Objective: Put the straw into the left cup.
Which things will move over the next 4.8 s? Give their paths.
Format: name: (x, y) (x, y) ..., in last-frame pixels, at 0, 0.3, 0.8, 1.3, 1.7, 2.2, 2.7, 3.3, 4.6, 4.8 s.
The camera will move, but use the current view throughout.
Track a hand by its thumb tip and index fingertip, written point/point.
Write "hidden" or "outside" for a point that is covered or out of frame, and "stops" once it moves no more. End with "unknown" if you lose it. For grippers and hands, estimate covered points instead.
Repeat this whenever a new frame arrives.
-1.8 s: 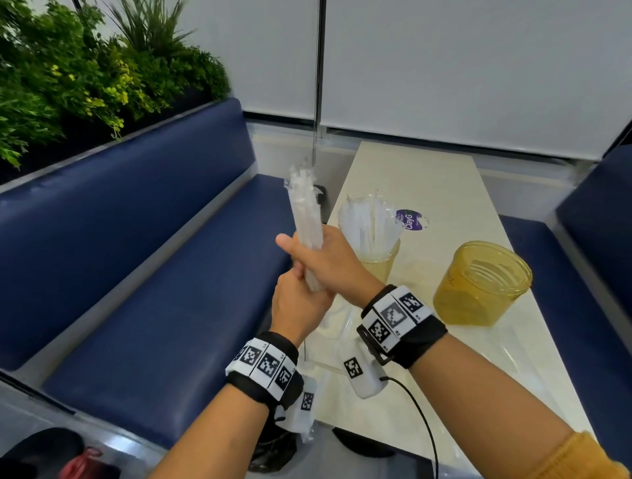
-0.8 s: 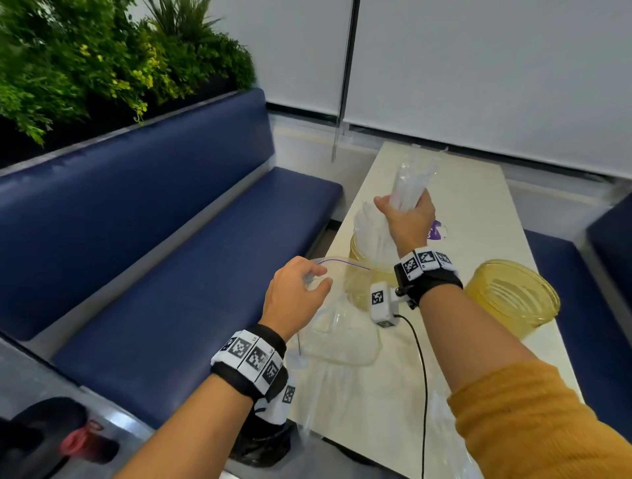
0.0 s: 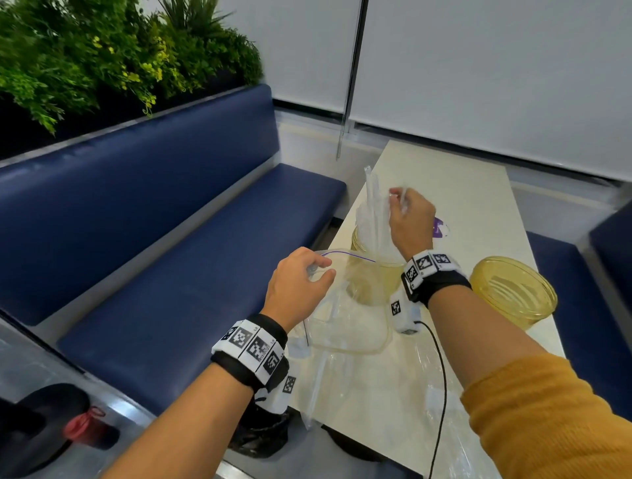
clear zip bag: (341, 331) (341, 331) (338, 337) (355, 339) (347, 362) (344, 362) (345, 351) (355, 339) (379, 347) (386, 347)
thin bunch of wrapped straws: hidden hidden hidden hidden hidden hidden (345, 304) (434, 141) hidden hidden
left hand: (332, 265)/(329, 261) (331, 266)/(329, 261) (325, 272)/(326, 266) (325, 291)/(338, 261) (335, 301)/(356, 272) (340, 303)/(362, 277) (326, 297)/(337, 263) (306, 298)/(320, 268) (324, 295)/(334, 266) (338, 292)/(344, 264)
right hand: (395, 197)/(391, 193) (389, 157)/(388, 144) (385, 183)/(383, 183) (352, 241)/(360, 260) (342, 316)/(364, 317) (349, 308)/(370, 309) (335, 299)/(349, 320) (427, 115)/(417, 140) (419, 196)/(420, 179) (470, 255)/(469, 260)

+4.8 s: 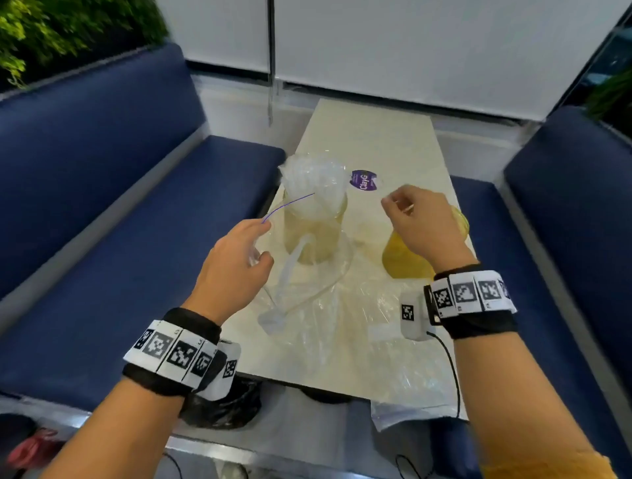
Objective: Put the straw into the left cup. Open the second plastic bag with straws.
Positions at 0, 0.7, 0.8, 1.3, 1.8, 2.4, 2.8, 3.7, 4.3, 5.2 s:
clear zip bag: (306, 291) (314, 302) (321, 306) (350, 382) (350, 382) (350, 382) (350, 382) (350, 382) (350, 382) hidden
clear zip bag of straws with white label: (400, 346) (402, 337) (403, 337) (450, 245) (364, 245) (361, 218) (331, 290) (316, 302) (322, 311) (355, 331)
left hand: (265, 251)/(269, 223) (255, 271)/(260, 271) (274, 272)/(272, 271) (312, 300)/(289, 289) (349, 258)/(320, 207) (325, 237)/(274, 194) (323, 203)/(326, 191) (322, 241)/(324, 246) (328, 230)/(314, 250) (361, 253)/(351, 270)
right hand: (385, 195)/(386, 200) (453, 305)/(452, 307) (457, 297)/(452, 296) (491, 193)/(479, 198) (374, 183)/(364, 183) (412, 183)/(418, 186) (324, 268)/(330, 232) (344, 251)/(344, 250) (376, 230)/(369, 230) (368, 243)/(365, 266)

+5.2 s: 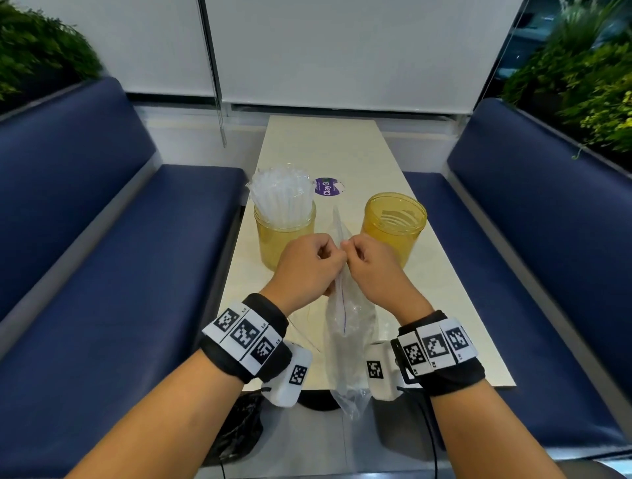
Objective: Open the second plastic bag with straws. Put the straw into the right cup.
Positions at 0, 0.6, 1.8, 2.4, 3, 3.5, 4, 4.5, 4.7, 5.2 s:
clear zip bag of straws with white label: (348, 321) (340, 307) (337, 305) (330, 313) (331, 319) (328, 316) (339, 302) (341, 302) (339, 302) (319, 315)
small bunch of wrapped straws: hidden hidden hidden hidden (298, 236) (311, 197) (414, 129) (398, 210) (400, 210) (405, 210)
left hand: (340, 251)/(333, 268) (338, 242)/(332, 259) (280, 269)/(301, 234) (305, 256)/(306, 231) (331, 242)/(316, 229) (329, 251)/(306, 253) (316, 251)/(305, 245) (293, 244)/(303, 237) (284, 248)/(301, 234) (280, 249)/(292, 230)
right hand: (344, 242)/(345, 262) (343, 241)/(346, 254) (402, 260)/(377, 248) (308, 248)/(318, 245) (275, 215)/(284, 212) (296, 176)/(316, 202) (407, 95)/(417, 130) (383, 199)/(418, 190) (364, 158)/(380, 140) (290, 255)/(315, 256)

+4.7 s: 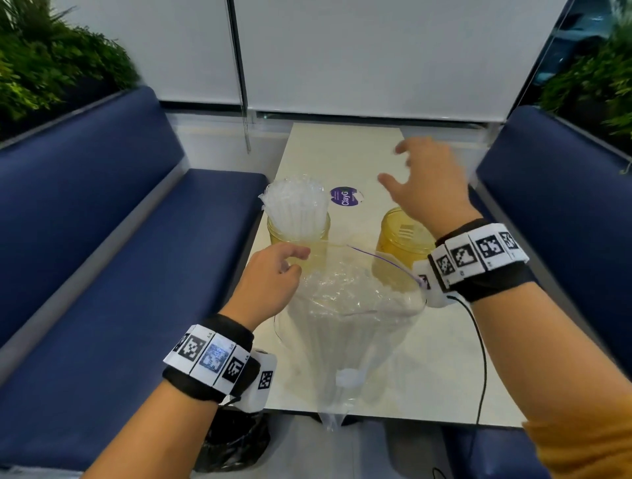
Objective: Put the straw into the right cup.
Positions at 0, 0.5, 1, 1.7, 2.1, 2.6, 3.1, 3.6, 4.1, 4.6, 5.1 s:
clear zip bag of straws with white label: (346, 324) (325, 337) (325, 332) (324, 337) (313, 336) (310, 325) (321, 325) (326, 322) (308, 333) (303, 332) (308, 332)
bundle of wrapped straws: hidden hidden (307, 272) (293, 257) (299, 226) (454, 119) (415, 218) (408, 220) (399, 221) stops
bundle of wrapped straws: hidden hidden hidden hidden hidden hidden hidden hidden hidden (298, 287) (293, 259)
left hand: (292, 264)/(310, 250) (287, 265)/(301, 245) (336, 289)/(312, 247) (315, 267)/(321, 268) (334, 281)/(303, 260) (317, 276)/(304, 263) (324, 265)/(315, 260) (290, 254)/(307, 243) (269, 280)/(296, 246) (264, 269)/(286, 247) (330, 287)/(302, 238)
right hand: (379, 173)/(397, 155) (297, 272)/(324, 273) (303, 233)/(315, 228) (262, 259)/(297, 257) (279, 196)/(299, 215) (460, 56)/(456, 99) (404, 201)/(421, 213) (347, 191)/(354, 187) (317, 297)/(290, 275) (292, 292)/(290, 272) (279, 252)/(285, 247)

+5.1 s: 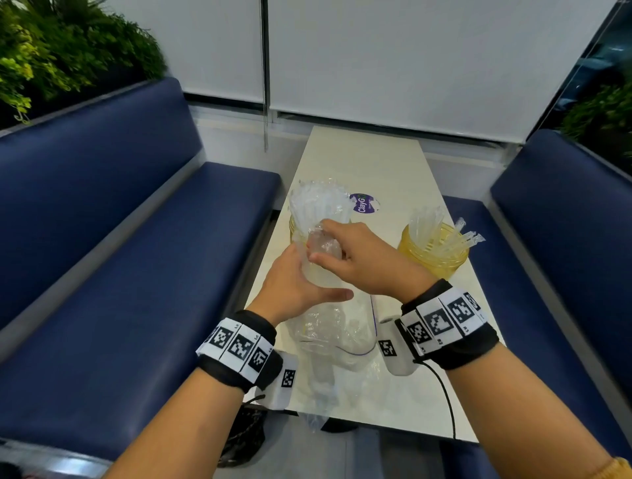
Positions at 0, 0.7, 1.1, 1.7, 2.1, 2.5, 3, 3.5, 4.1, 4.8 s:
clear zip bag of straws with white label: (331, 336) (337, 341) (334, 331) (335, 326) (337, 327) (337, 328) (338, 327) (319, 342) (317, 339) (332, 340)
bundle of wrapped straws: (322, 262) (320, 248) (370, 180) (449, 200) (431, 230) (425, 230) hidden hidden hidden hidden
bundle of wrapped straws: hidden hidden hidden hidden hidden hidden hidden hidden (309, 302) (314, 249)
left hand: (357, 293)/(329, 241) (352, 281)/(343, 249) (350, 287)/(329, 263) (347, 278)/(336, 264) (350, 276)/(342, 263) (350, 277)/(342, 264) (302, 265)/(329, 249) (291, 265)/(317, 247) (301, 265)/(317, 244) (343, 262)/(344, 248)
right hand: (310, 253)/(315, 249) (303, 235)/(316, 244) (365, 129)/(381, 167) (454, 164)/(459, 180) (428, 224)/(444, 231) (433, 218)/(444, 193) (370, 203)/(367, 206) (290, 309)/(298, 285) (301, 277)/(303, 273) (284, 250)/(312, 237)

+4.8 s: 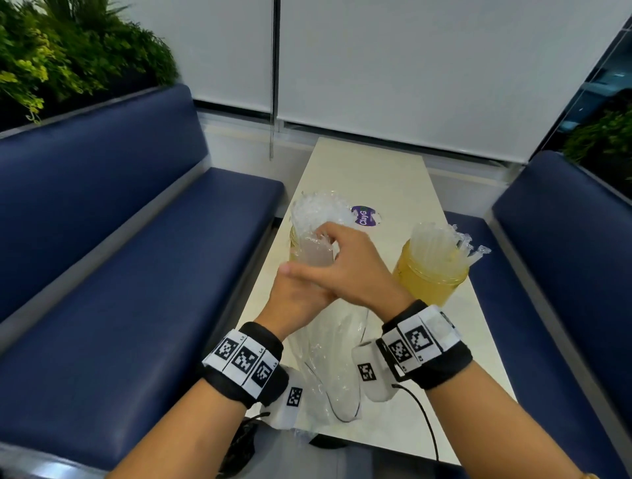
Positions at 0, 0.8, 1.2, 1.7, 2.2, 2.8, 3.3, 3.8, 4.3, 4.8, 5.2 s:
clear zip bag of straws with white label: (328, 356) (326, 346) (331, 348) (331, 348) (326, 346) (311, 364) (311, 361) (324, 354) (327, 362) (325, 355) (330, 355)
bundle of wrapped straws: (314, 262) (479, 163) (440, 226) (432, 242) hidden hidden hidden hidden hidden hidden hidden
bundle of wrapped straws: hidden hidden hidden hidden hidden hidden (310, 316) (319, 260) (322, 245) (520, 141) (454, 220)
left hand: (342, 276)/(344, 262) (354, 294)/(335, 267) (355, 291)/(341, 270) (352, 286)/(343, 275) (309, 260)/(336, 263) (299, 258)/(324, 257) (299, 256)/(320, 259) (350, 300)/(338, 280) (346, 293)/(342, 272) (346, 300)/(334, 287) (348, 296)/(339, 286)
right hand: (283, 263)/(312, 250) (491, 105)/(474, 131) (441, 195)/(450, 209) (429, 232)/(457, 208) (405, 200)/(422, 192) (292, 344)/(292, 320) (289, 321)/(295, 308) (298, 243)/(326, 248) (302, 245)/(311, 253) (515, 105)/(504, 118) (444, 205)/(453, 210)

